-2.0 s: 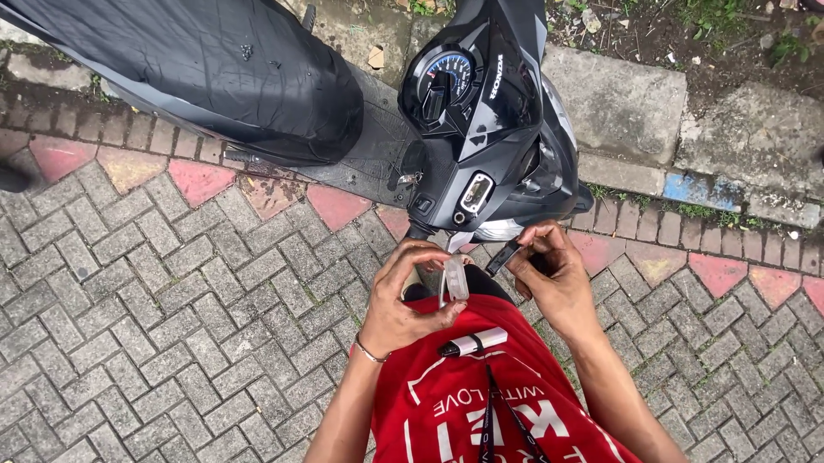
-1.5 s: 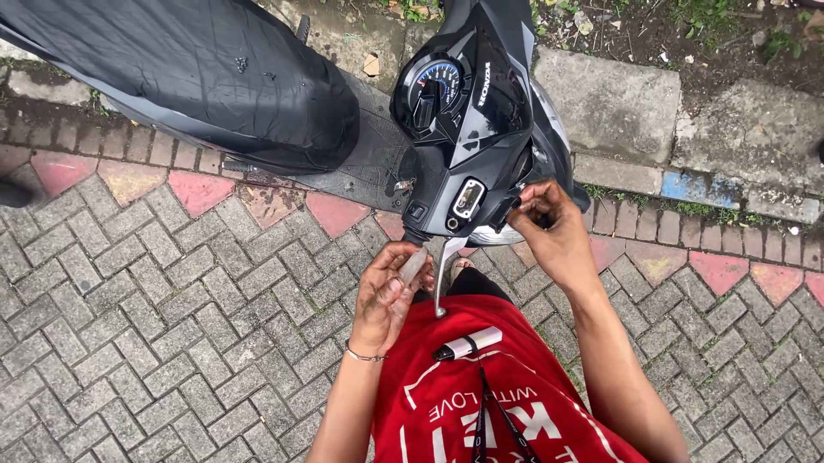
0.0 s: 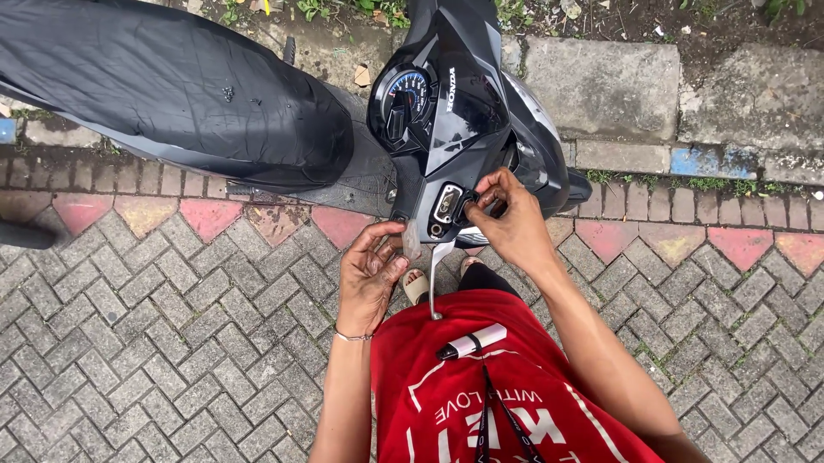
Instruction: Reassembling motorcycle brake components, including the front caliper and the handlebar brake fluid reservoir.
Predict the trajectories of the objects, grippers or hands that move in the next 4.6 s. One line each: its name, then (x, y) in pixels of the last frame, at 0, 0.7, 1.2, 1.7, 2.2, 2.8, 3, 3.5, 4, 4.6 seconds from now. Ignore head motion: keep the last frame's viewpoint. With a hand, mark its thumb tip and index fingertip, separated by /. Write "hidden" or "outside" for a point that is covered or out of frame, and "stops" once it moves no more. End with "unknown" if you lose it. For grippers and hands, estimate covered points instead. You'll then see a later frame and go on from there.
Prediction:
black rubber reservoir diaphragm: (469, 206) (448, 206) (446, 206) (445, 206) (448, 206) (449, 208) (449, 208) (446, 209) (445, 209) (452, 206)
translucent plastic diaphragm plate: (411, 240) (417, 265) (417, 268) (419, 270) (420, 272) (426, 277) (428, 278) (421, 280) (421, 284) (427, 285)
black reservoir cap with lettering: (496, 207) (476, 207) hidden hidden hidden hidden hidden hidden hidden hidden
left hand: (408, 258)/(399, 226) (405, 272)/(408, 249) (400, 273)/(409, 253) (402, 273)/(409, 254) (406, 270)/(413, 255) (406, 274)/(417, 259) (406, 275)/(420, 262) (399, 274)/(413, 263) (399, 280)/(412, 266) (405, 280)/(418, 267)
right hand: (470, 212)/(479, 194) (453, 211)/(459, 200) (440, 220)/(443, 202) (440, 221)/(441, 199) (438, 217)/(446, 202) (459, 240)/(438, 220) (465, 251)/(437, 218) (478, 256)/(430, 226) (478, 264)/(435, 219) (494, 259)/(444, 223)

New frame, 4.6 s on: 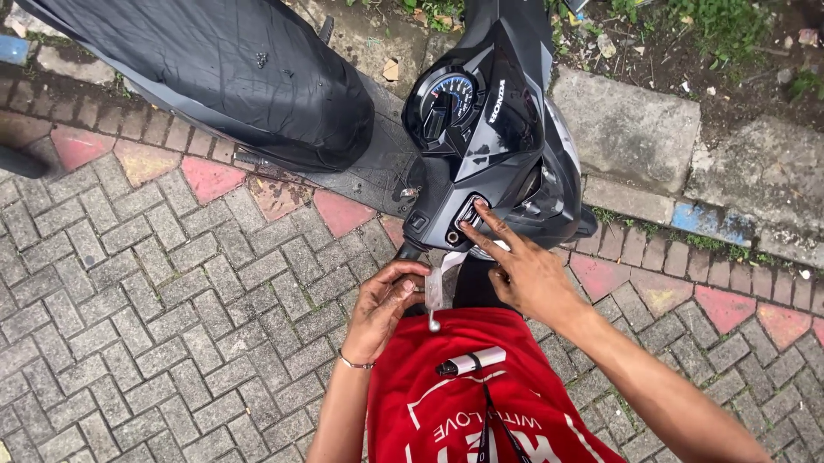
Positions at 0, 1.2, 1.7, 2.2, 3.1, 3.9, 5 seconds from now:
black rubber reservoir diaphragm: (471, 215) (475, 211) (475, 213) (475, 214) (466, 218) (493, 225) (486, 227)
black reservoir cap with lettering: hidden (507, 200) (511, 207) (498, 200) hidden hidden (530, 209)
left hand: (412, 280)/(426, 270) (462, 249)/(460, 216) (467, 259)/(462, 214) (473, 256)/(455, 219) (479, 251)/(471, 226) (483, 236)/(480, 227) (473, 242)/(466, 238)
right hand: (502, 275)/(461, 230) (489, 207)/(480, 198) (489, 213)/(481, 208) (483, 208)/(471, 201) (482, 205)/(473, 198) (511, 224)/(509, 215) (501, 222)/(504, 209)

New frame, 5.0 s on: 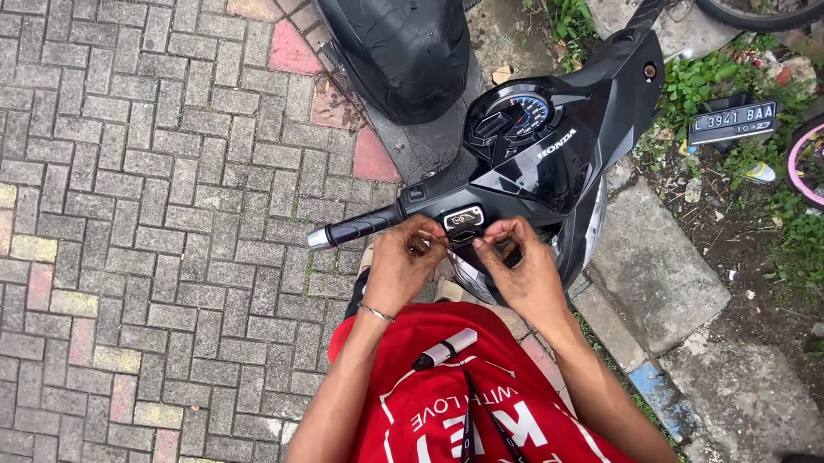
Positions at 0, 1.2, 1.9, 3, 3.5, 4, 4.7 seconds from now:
black rubber reservoir diaphragm: (463, 238) (464, 221) (465, 221) (457, 209) (457, 209) hidden hidden
translucent plastic diaphragm plate: hidden hidden hidden (449, 270) (461, 218) stops
black reservoir cap with lettering: (511, 255) (504, 238) (520, 235) (501, 292) (509, 241) (506, 232) (501, 230)
left hand: (446, 246)/(443, 239) (446, 235)/(451, 233) (446, 240)/(450, 226) (442, 277)/(447, 255) (440, 240)/(452, 220) (441, 236)/(446, 223) (452, 232)/(453, 228)
right hand: (480, 247)/(491, 239) (481, 224)/(476, 216) (491, 223)/(485, 214) (468, 285)/(464, 276) (480, 228)/(476, 217) (474, 228)/(475, 207) (476, 218)/(481, 213)

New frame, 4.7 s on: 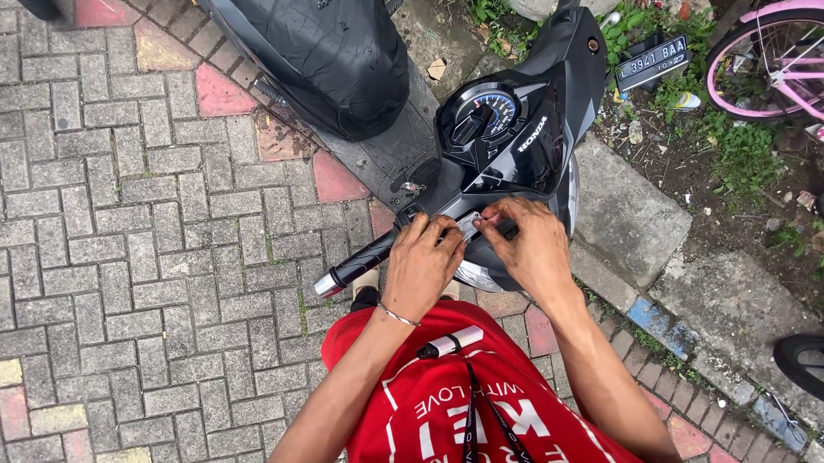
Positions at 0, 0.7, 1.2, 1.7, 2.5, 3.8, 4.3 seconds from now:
black reservoir cap with lettering: (507, 229) (497, 233) (532, 302) (546, 302) (468, 233) (468, 228) (470, 227)
left hand: (460, 243)/(460, 239) (456, 254)/(463, 236) (469, 265)/(472, 237) (484, 252)/(480, 236) (474, 254)/(458, 232) (461, 244)/(456, 230) (463, 244)/(452, 235)
right hand: (480, 224)/(483, 218) (479, 226)/(481, 221) (529, 269)/(519, 289) (542, 312)/(524, 289) (479, 227)/(478, 214) (490, 236)/(484, 215) (493, 233)/(485, 214)

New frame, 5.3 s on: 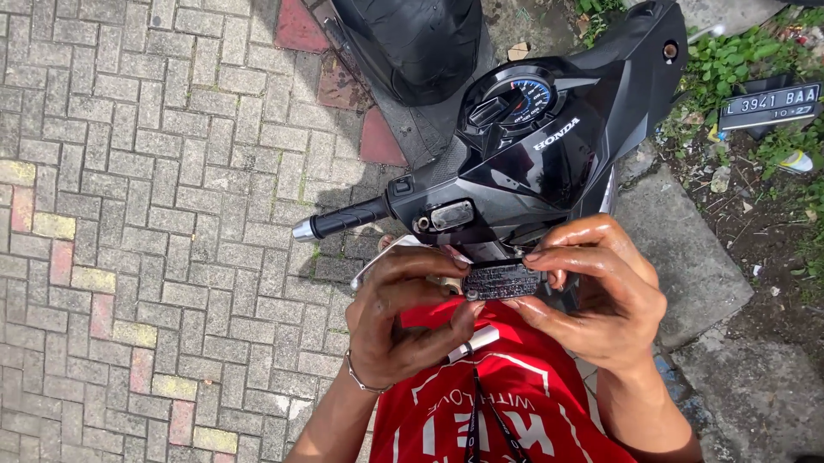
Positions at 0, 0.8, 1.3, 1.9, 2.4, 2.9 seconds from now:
black reservoir cap with lettering: (500, 280) (600, 371) (494, 301) (465, 243) (453, 219) (455, 219)
left hand: (478, 307)/(447, 296) (576, 401)/(533, 401) (477, 307)/(473, 282) (448, 249)/(444, 226) (448, 235)/(445, 220) (449, 236)/(449, 230)
right hand: (511, 298)/(535, 260) (609, 391)/(634, 338) (507, 331)/(516, 300) (477, 246)/(481, 248) (467, 230)/(470, 235) (478, 231)/(490, 224)

